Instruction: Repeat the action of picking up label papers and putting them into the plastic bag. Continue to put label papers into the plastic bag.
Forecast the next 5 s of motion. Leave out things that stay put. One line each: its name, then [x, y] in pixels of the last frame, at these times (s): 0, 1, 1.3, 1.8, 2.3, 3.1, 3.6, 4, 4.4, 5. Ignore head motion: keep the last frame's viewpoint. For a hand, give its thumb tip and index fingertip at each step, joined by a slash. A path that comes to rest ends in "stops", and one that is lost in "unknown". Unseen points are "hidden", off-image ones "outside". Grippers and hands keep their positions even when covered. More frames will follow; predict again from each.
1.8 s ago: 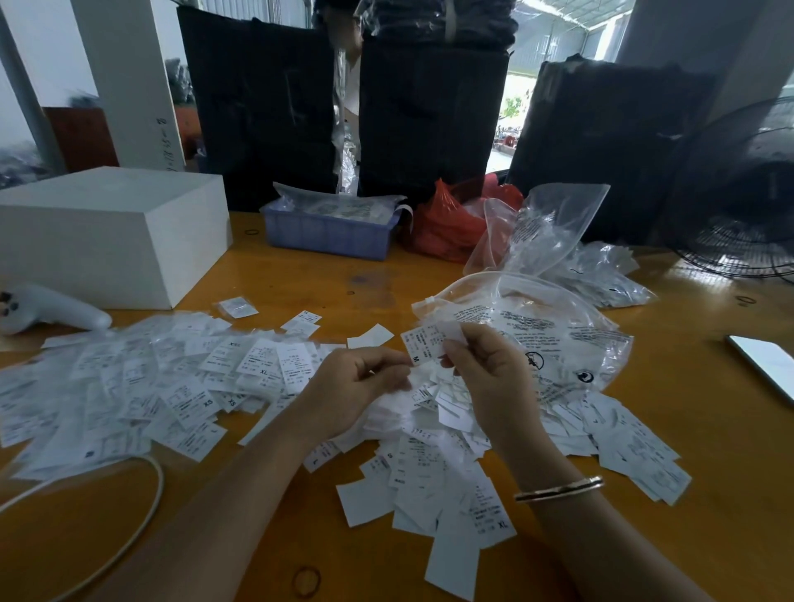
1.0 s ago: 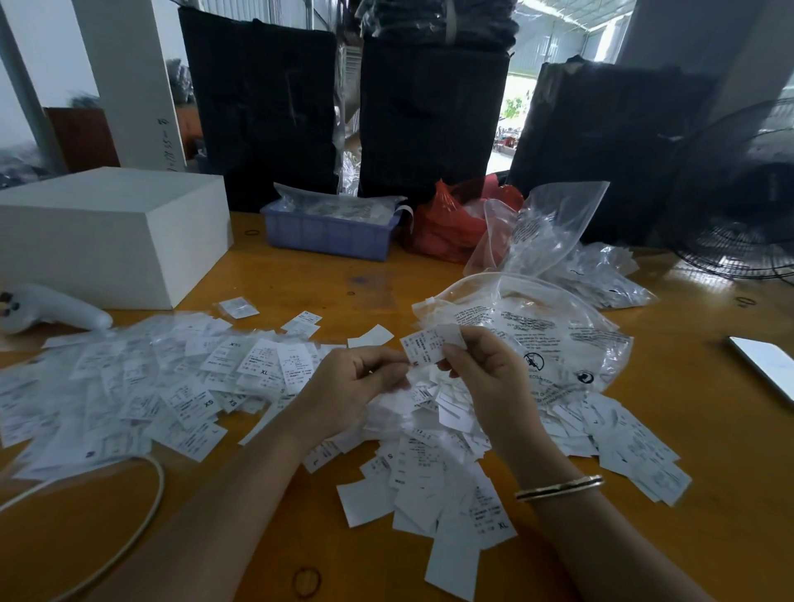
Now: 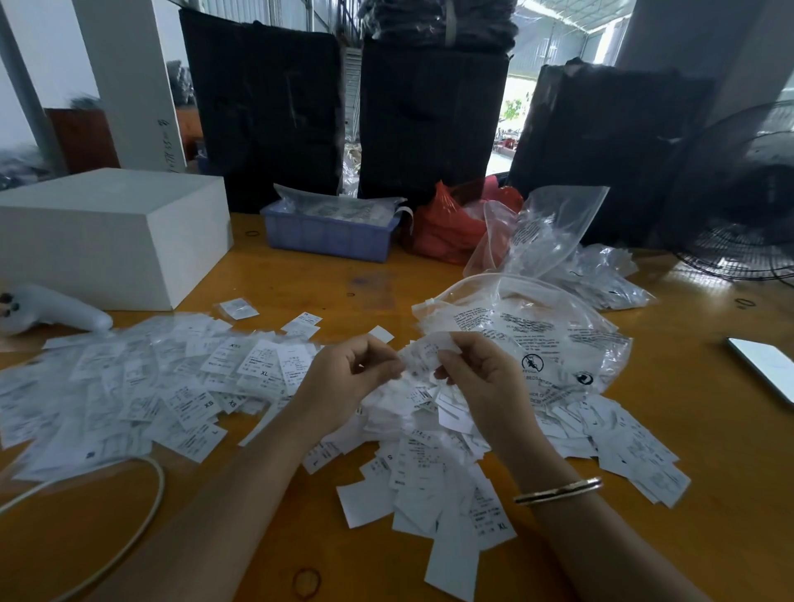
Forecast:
white printed label: [426, 351] [423, 353] [426, 354] [430, 347] [427, 360] [389, 383] [295, 351] hidden hidden hidden
small clear plastic pouch: [404, 365] [399, 370] [400, 371] [397, 379] [397, 375] [389, 383] [295, 351] hidden hidden hidden
left hand: [406, 365]/[406, 361] [409, 365]/[401, 362] [406, 366]/[404, 361] [407, 366]/[401, 361] [404, 362]/[404, 360] [403, 357]/[402, 356] [299, 342]/[282, 321] [380, 368]/[387, 362] [387, 377]/[397, 376] [391, 377]/[402, 374]
right hand: [440, 352]/[434, 343] [434, 356]/[427, 344] [440, 356]/[429, 346] [444, 349]/[436, 344] [438, 359]/[426, 353] [405, 373]/[390, 363] [475, 346]/[462, 337] [553, 298]/[539, 288] [531, 333]/[526, 340] [546, 337]/[536, 333]

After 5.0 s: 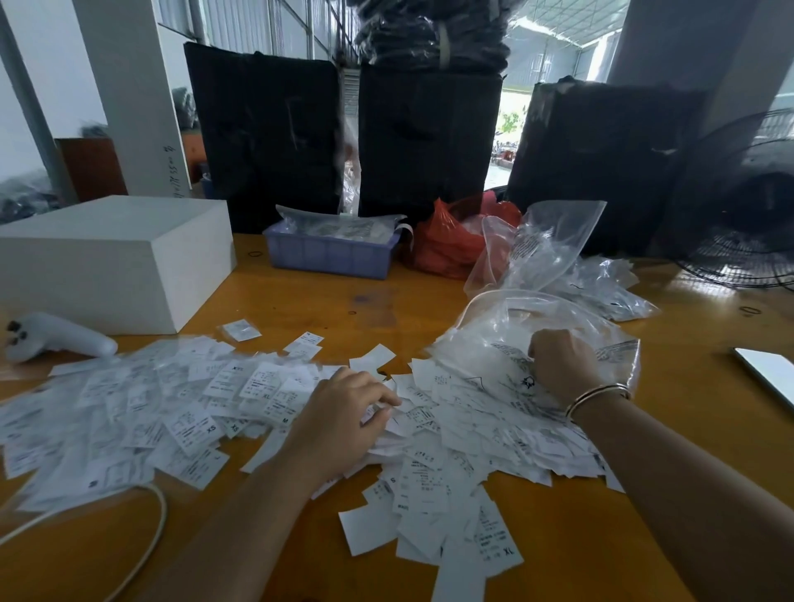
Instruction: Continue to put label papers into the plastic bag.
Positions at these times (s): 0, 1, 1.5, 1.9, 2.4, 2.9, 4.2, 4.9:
white printed label: hidden hidden hidden [429, 393] [424, 378] [414, 371] [442, 358] [428, 379]
small clear plastic pouch: hidden [403, 382] [361, 370] [365, 358] [373, 365] [383, 374] [396, 380] [394, 384]
left hand: [393, 397]/[404, 394] [392, 374]/[396, 385] [351, 352]/[360, 350] [357, 348]/[359, 353] [365, 365]/[372, 351] [383, 361]/[386, 365] [393, 365]/[403, 370] [395, 364]/[402, 368]
right hand: [548, 352]/[538, 348] [408, 377]/[410, 349] [395, 419]/[384, 399] [440, 370]/[426, 372] [437, 384]/[426, 382] [432, 381]/[426, 377] [448, 363]/[447, 341] [436, 379]/[427, 353]

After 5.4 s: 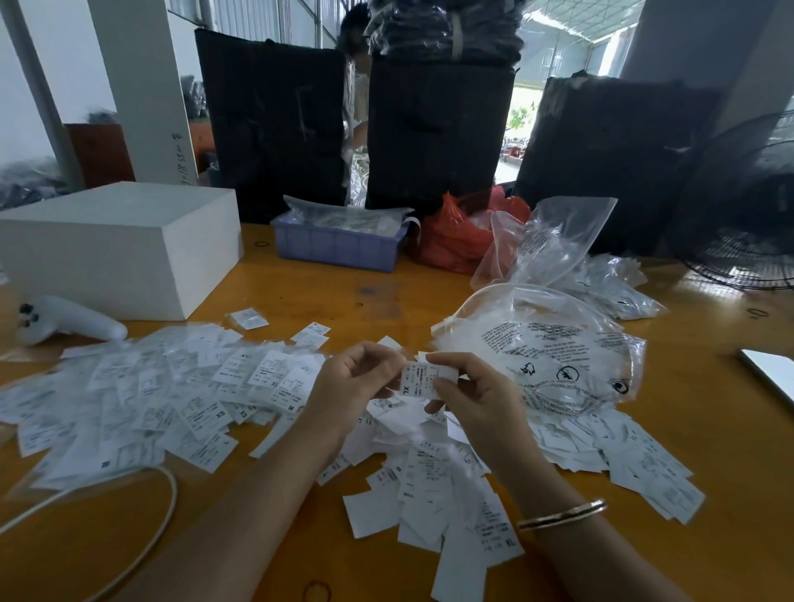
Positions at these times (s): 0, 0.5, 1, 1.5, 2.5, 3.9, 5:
white printed label: [427, 380] [452, 354] [450, 351] [433, 368] [446, 353] [435, 370] [324, 355]
small clear plastic pouch: [397, 379] [406, 372] [412, 376] [404, 374] [411, 375] [408, 377] [324, 355]
left hand: [403, 359]/[401, 365] [395, 347]/[407, 359] [409, 354]/[417, 372] [406, 353]/[413, 361] [408, 353]/[422, 369] [409, 364]/[411, 357] [349, 347]/[342, 335]
right hand: [434, 380]/[427, 360] [458, 358]/[455, 336] [456, 354]/[456, 336] [444, 367]/[435, 348] [452, 356]/[455, 340] [457, 363]/[442, 340] [541, 319]/[531, 324]

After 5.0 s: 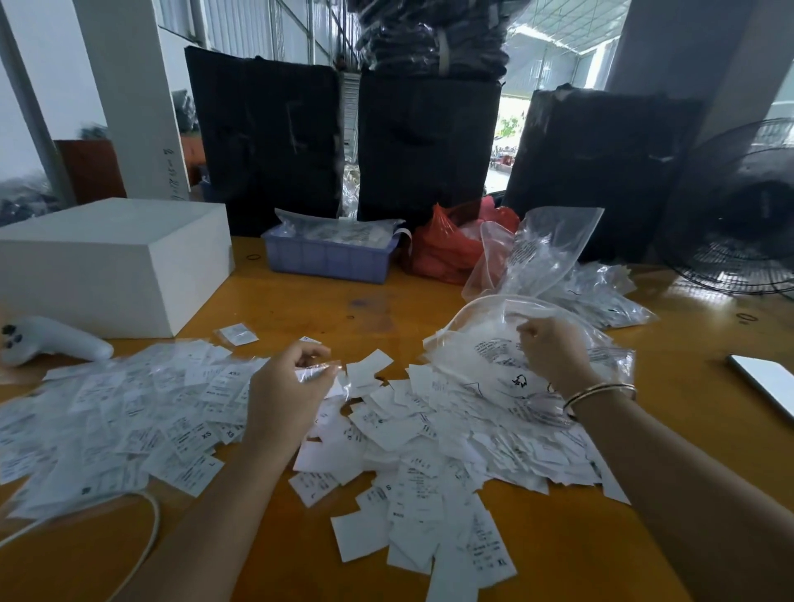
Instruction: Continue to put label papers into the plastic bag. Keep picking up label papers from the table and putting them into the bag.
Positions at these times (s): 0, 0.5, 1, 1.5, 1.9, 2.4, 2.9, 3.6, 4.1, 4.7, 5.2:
white printed label: [313, 371] [326, 381] hidden hidden hidden hidden hidden hidden hidden hidden hidden
white printed label: hidden hidden hidden hidden hidden hidden hidden [439, 376] [438, 370] [425, 386] [406, 399]
small clear plastic pouch: [313, 371] [326, 381] hidden hidden hidden hidden hidden hidden hidden hidden hidden
small clear plastic pouch: hidden hidden hidden [426, 387] [420, 395] [386, 393] [386, 392] [396, 391] [404, 394] [399, 396] [403, 401]
left hand: [337, 363]/[330, 351] [338, 382]/[328, 359] [376, 386]/[382, 380] [405, 381]/[417, 386] [403, 398]/[398, 399] [382, 383]/[384, 381] [382, 385]/[383, 376] [395, 386]/[393, 371] [409, 394]/[402, 380] [410, 391]/[401, 381] [403, 388]/[404, 383]
right hand: [531, 330]/[521, 335] [523, 352]/[522, 360] [524, 323]/[531, 340] [449, 375]/[451, 361] [438, 377]/[430, 366] [440, 400]/[426, 386] [404, 399]/[396, 400] [447, 374]/[450, 347] [451, 374]/[449, 354] [438, 385]/[429, 368] [420, 395]/[416, 388]

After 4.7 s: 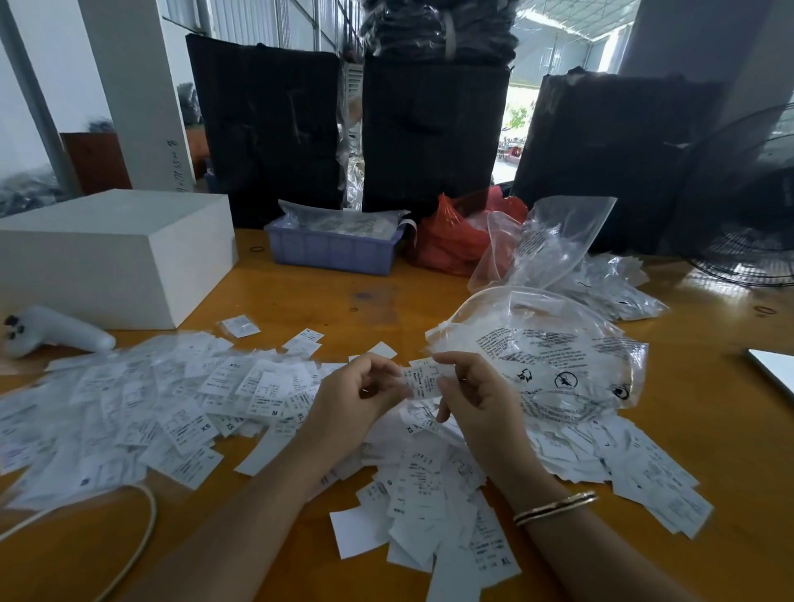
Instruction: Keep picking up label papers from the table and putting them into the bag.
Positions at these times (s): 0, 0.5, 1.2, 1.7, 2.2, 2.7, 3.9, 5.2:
white printed label: [428, 380] [408, 393] [301, 371] hidden hidden hidden hidden hidden
small clear plastic pouch: [401, 390] [405, 394] [301, 371] hidden hidden hidden hidden hidden
small clear plastic pouch: hidden hidden hidden hidden [409, 375] [386, 360] [372, 354] [410, 378]
left hand: [412, 385]/[403, 374] [405, 381]/[407, 376] [307, 364]/[296, 348] [388, 388]/[396, 386] [424, 390]/[410, 354] [373, 357]/[383, 354] [370, 362]/[375, 343] [400, 375]/[406, 374]
right hand: [441, 379]/[432, 361] [423, 388]/[419, 381] [523, 353]/[530, 358] [539, 320]/[538, 340] [419, 366]/[418, 375] [387, 441]/[369, 409] [423, 386]/[417, 370] [441, 369]/[428, 355]

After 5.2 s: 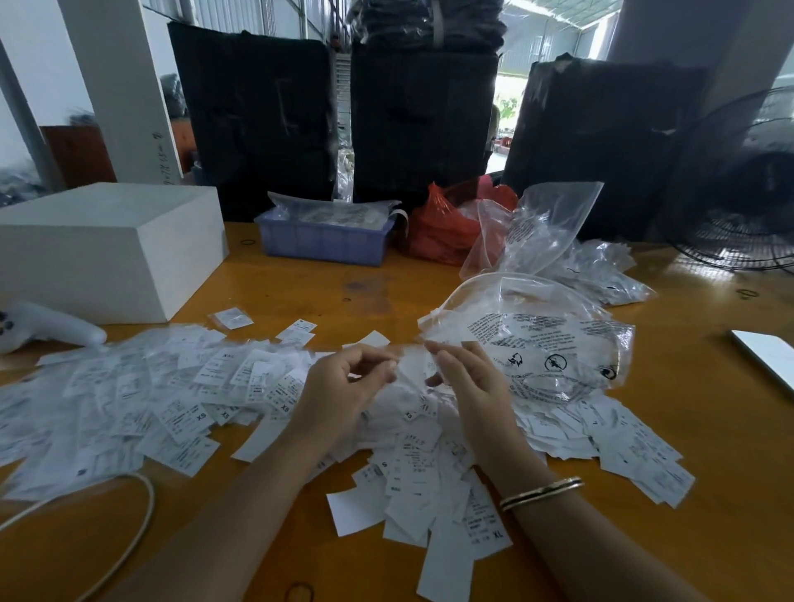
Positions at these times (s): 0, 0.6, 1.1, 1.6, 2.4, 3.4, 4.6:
white printed label: [416, 369] [416, 370] [413, 373] [408, 370] [432, 359] [444, 354] [436, 377]
small clear plastic pouch: [403, 362] [396, 367] [394, 391] [392, 363] [394, 386] [399, 385] [404, 382]
left hand: [393, 360]/[399, 359] [382, 352]/[384, 353] [407, 390]/[403, 396] [386, 349]/[379, 347] [405, 372]/[401, 364] [409, 376]/[405, 366] [412, 377]/[407, 367]
right hand: [433, 354]/[420, 340] [424, 361]/[417, 359] [418, 360]/[413, 350] [426, 369]/[417, 354] [437, 359]/[435, 359] [444, 354]/[444, 355] [428, 376]/[417, 371]

